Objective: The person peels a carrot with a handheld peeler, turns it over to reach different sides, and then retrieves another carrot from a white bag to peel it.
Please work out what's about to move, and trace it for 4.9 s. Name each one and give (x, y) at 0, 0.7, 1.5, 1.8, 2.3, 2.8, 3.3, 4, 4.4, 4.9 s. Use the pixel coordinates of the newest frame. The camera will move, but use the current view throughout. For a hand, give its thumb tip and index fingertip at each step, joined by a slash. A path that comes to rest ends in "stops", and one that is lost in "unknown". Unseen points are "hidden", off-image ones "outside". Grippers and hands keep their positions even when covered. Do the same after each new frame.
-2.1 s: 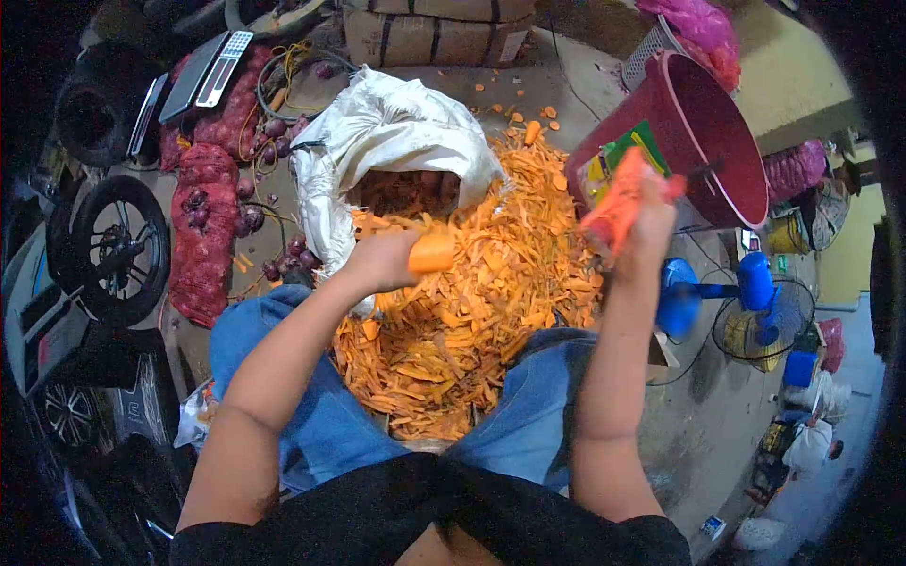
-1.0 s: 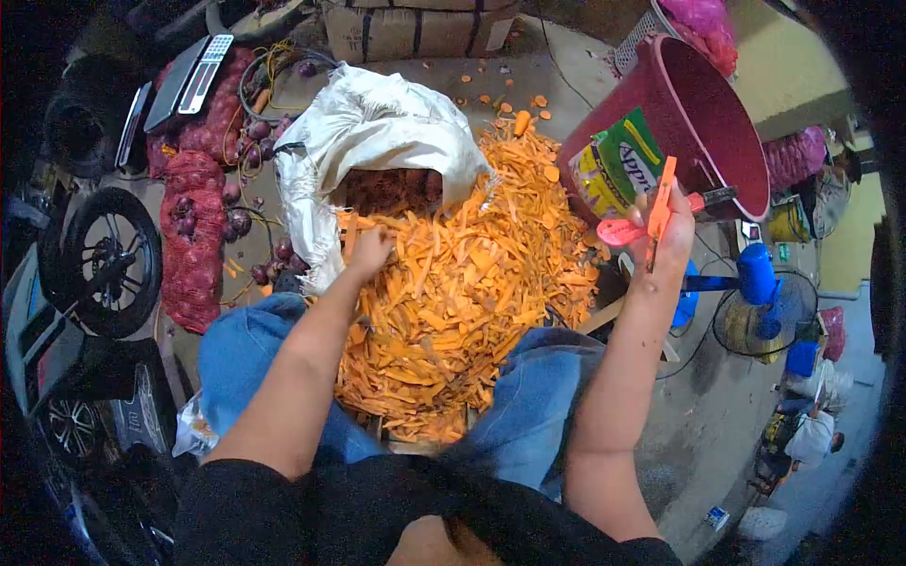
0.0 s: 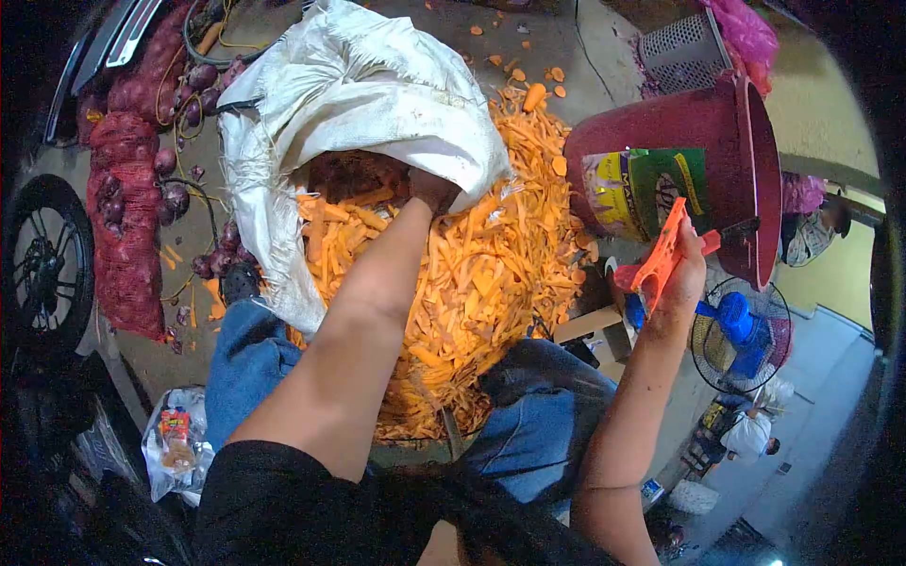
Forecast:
large thick carrot: hidden (364, 226) (470, 382) (470, 357) (505, 399) (485, 364) (462, 337) (468, 340) (470, 344) (484, 419)
orange plastic peeler: (660, 259) (676, 297) (584, 325) (575, 288) (592, 286) (578, 306) (518, 387) (511, 349) (503, 311) (608, 232)
red-handled knife: (702, 246) (735, 288) (664, 285) (647, 260) (659, 269) (653, 274) (633, 336) (599, 295) (574, 259) (669, 237)
left hand: (461, 168)/(447, 145) (375, 191)/(345, 166) (463, 325)/(508, 342) (460, 310)/(496, 317) (485, 365)/(527, 377) (482, 325)/(521, 331) (455, 303)/(499, 296) (460, 305)/(500, 302) (462, 307)/(500, 308) (499, 396)/(521, 389)
right hand: (689, 221)/(678, 211) (719, 269)/(709, 260) (635, 275)/(605, 273) (618, 242)/(584, 243) (643, 243)/(611, 242) (627, 255)/(595, 256) (599, 334)/(566, 329) (579, 288)/(562, 297) (554, 254)/(540, 265) (659, 217)/(644, 219)

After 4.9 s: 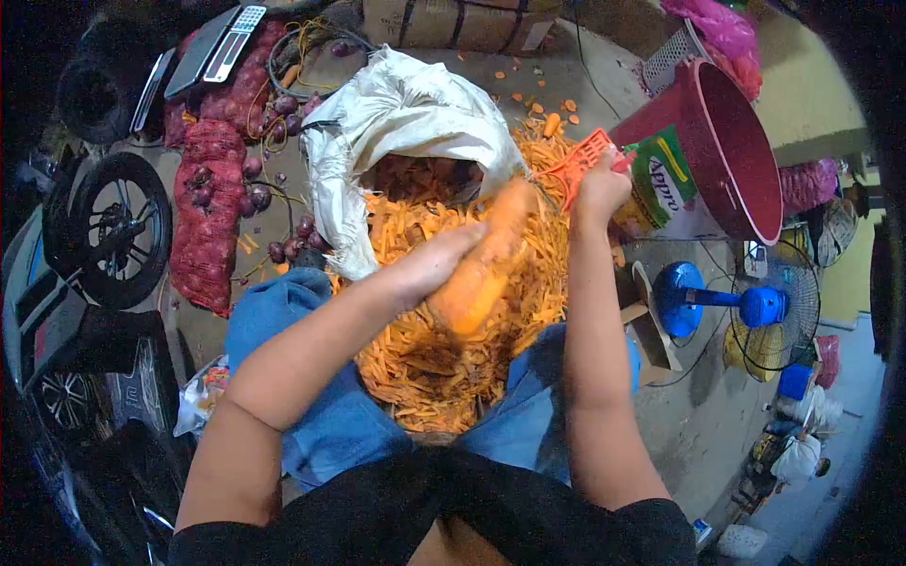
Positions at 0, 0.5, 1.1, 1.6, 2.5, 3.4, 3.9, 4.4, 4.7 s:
large thick carrot: (484, 265) (462, 221) (462, 213) (494, 271) (473, 235) (479, 255) (448, 214) (445, 218) (481, 271)
orange plastic peeler: (576, 167) (557, 166) (491, 204) (581, 169) (578, 170) (613, 173) (573, 185) (473, 212) (560, 160)
red-handled knife: (623, 163) (611, 153) (549, 169) (628, 168) (633, 162) (654, 180) (632, 167) (534, 174) (604, 154)
left hand: (489, 230)/(512, 247) (454, 184)/(478, 199) (452, 177)/(482, 186) (491, 233)/(510, 244) (466, 196)/(491, 211) (477, 217)/(500, 237) (436, 176)/(469, 194) (435, 185)/(470, 196) (479, 234)/(500, 256)
right hand: (607, 147)/(601, 155) (588, 135)/(581, 142) (524, 155)/(513, 164) (616, 152)/(605, 163) (607, 147)/(589, 148) (639, 165)/(628, 169) (612, 149)/(598, 155) (507, 160)/(494, 165) (590, 144)/(584, 151)

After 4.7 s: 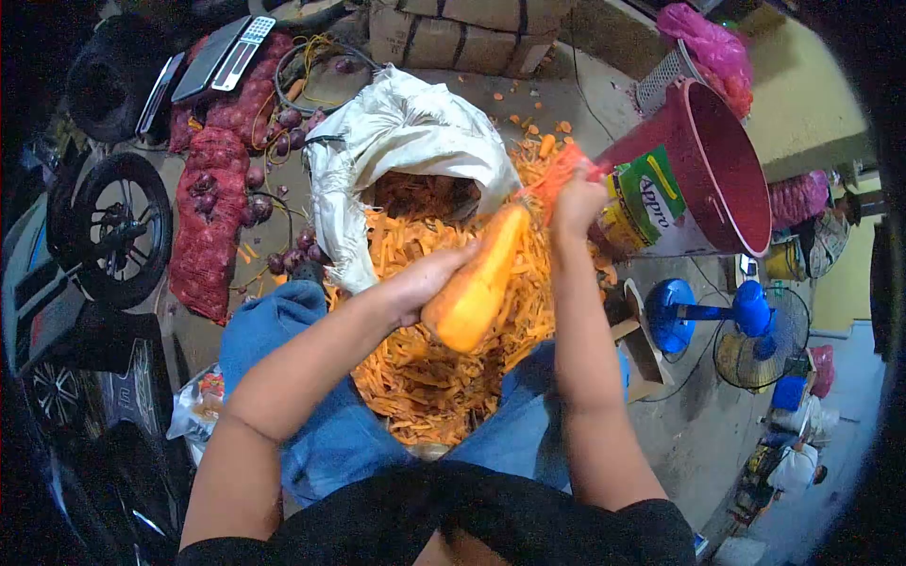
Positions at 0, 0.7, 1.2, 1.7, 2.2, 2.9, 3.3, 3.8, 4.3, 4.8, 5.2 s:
large thick carrot: (480, 280) (456, 261) (486, 262) (457, 224) (456, 230) (466, 254) (474, 264) (455, 251) (481, 260) (484, 274) (484, 275)
orange plastic peeler: (555, 178) (483, 215) (589, 177) (536, 188) (491, 205) (565, 177) (510, 197) (479, 224) (584, 178) (540, 187) (596, 177)
red-handled knife: (596, 173) (536, 181) (633, 180) (591, 166) (557, 170) (622, 166) (560, 172) (546, 184) (637, 176) (588, 173) (643, 179)
left hand: (479, 245)/(498, 266) (462, 207)/(488, 228) (487, 225)/(507, 249) (453, 186)/(479, 204) (455, 188)/(482, 203) (473, 223)/(490, 241) (479, 208)/(501, 213) (464, 201)/(490, 215) (481, 226)/(503, 243) (490, 230)/(507, 249) (488, 233)/(505, 251)
right hand: (584, 163)/(577, 170) (514, 171)/(510, 179) (622, 165)/(613, 173) (576, 153)/(569, 156) (531, 160)/(519, 167) (594, 153)/(585, 156) (545, 160)/(540, 168) (514, 174)/(505, 182) (610, 160)/(600, 162) (566, 158)/(561, 167) (625, 164)/(613, 166)

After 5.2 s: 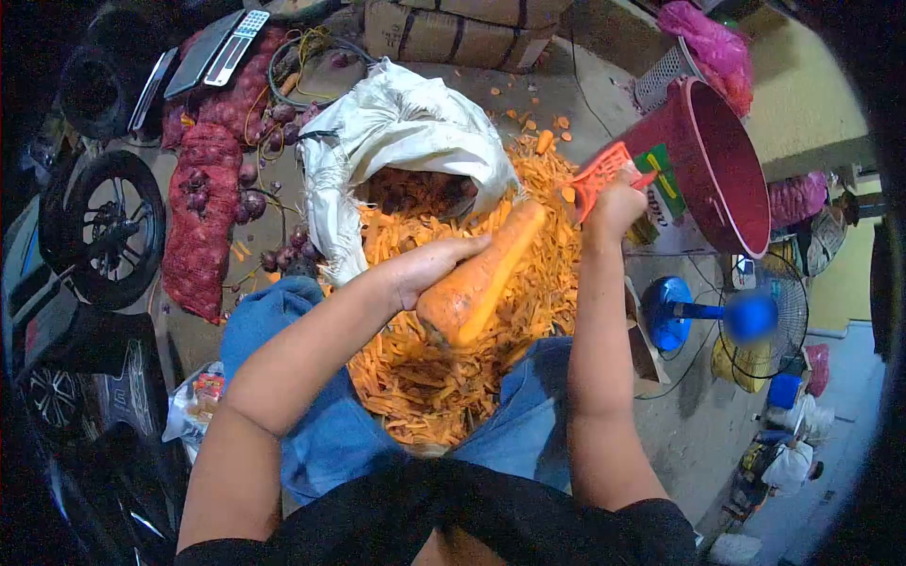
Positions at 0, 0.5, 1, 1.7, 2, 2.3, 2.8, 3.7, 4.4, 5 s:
large thick carrot: (481, 277) (455, 261) (466, 243) (463, 224) (472, 255) (449, 254) (481, 280) (468, 260) (462, 230) (472, 228)
orange plastic peeler: (597, 177) (482, 217) (550, 176) (491, 211) (588, 176) (474, 224) (588, 178) (583, 174) (515, 204) (557, 190)
red-handled knife: (646, 180) (533, 185) (611, 162) (541, 174) (640, 175) (539, 179) (634, 177) (639, 168) (581, 175) (621, 167)
left hand: (486, 235)/(504, 253) (469, 204)/(491, 220) (469, 203)/(487, 223) (459, 189)/(490, 206) (473, 213)/(498, 235) (455, 196)/(484, 211) (488, 239)/(506, 263) (473, 223)/(498, 243) (459, 186)/(493, 202) (464, 187)/(492, 206)
right hand: (627, 164)/(614, 165) (513, 172)/(508, 180) (586, 143)/(571, 150) (521, 163)/(516, 174) (618, 158)/(607, 159) (508, 170)/(498, 175) (619, 160)/(607, 167) (613, 154)/(606, 154) (553, 161)/(538, 164) (596, 152)/(583, 156)

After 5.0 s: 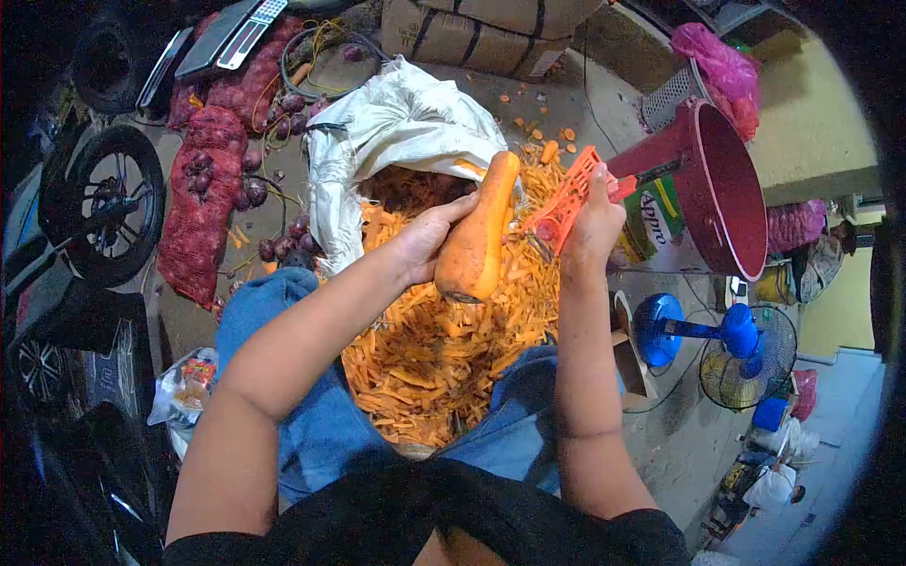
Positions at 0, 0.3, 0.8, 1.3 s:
large thick carrot: (478, 232) (471, 227) (486, 274) (466, 248)
orange plastic peeler: (565, 201) (536, 209) (560, 188) (542, 192)
red-handled knife: (628, 184) (601, 182) stops
left hand: (475, 191)/(500, 212) (464, 183)/(499, 203) (487, 223)/(512, 252) (464, 201)/(493, 224)
right hand: (606, 168)/(592, 170) (572, 168)/(553, 176) (595, 164)/(588, 168) (582, 163)/(572, 169)

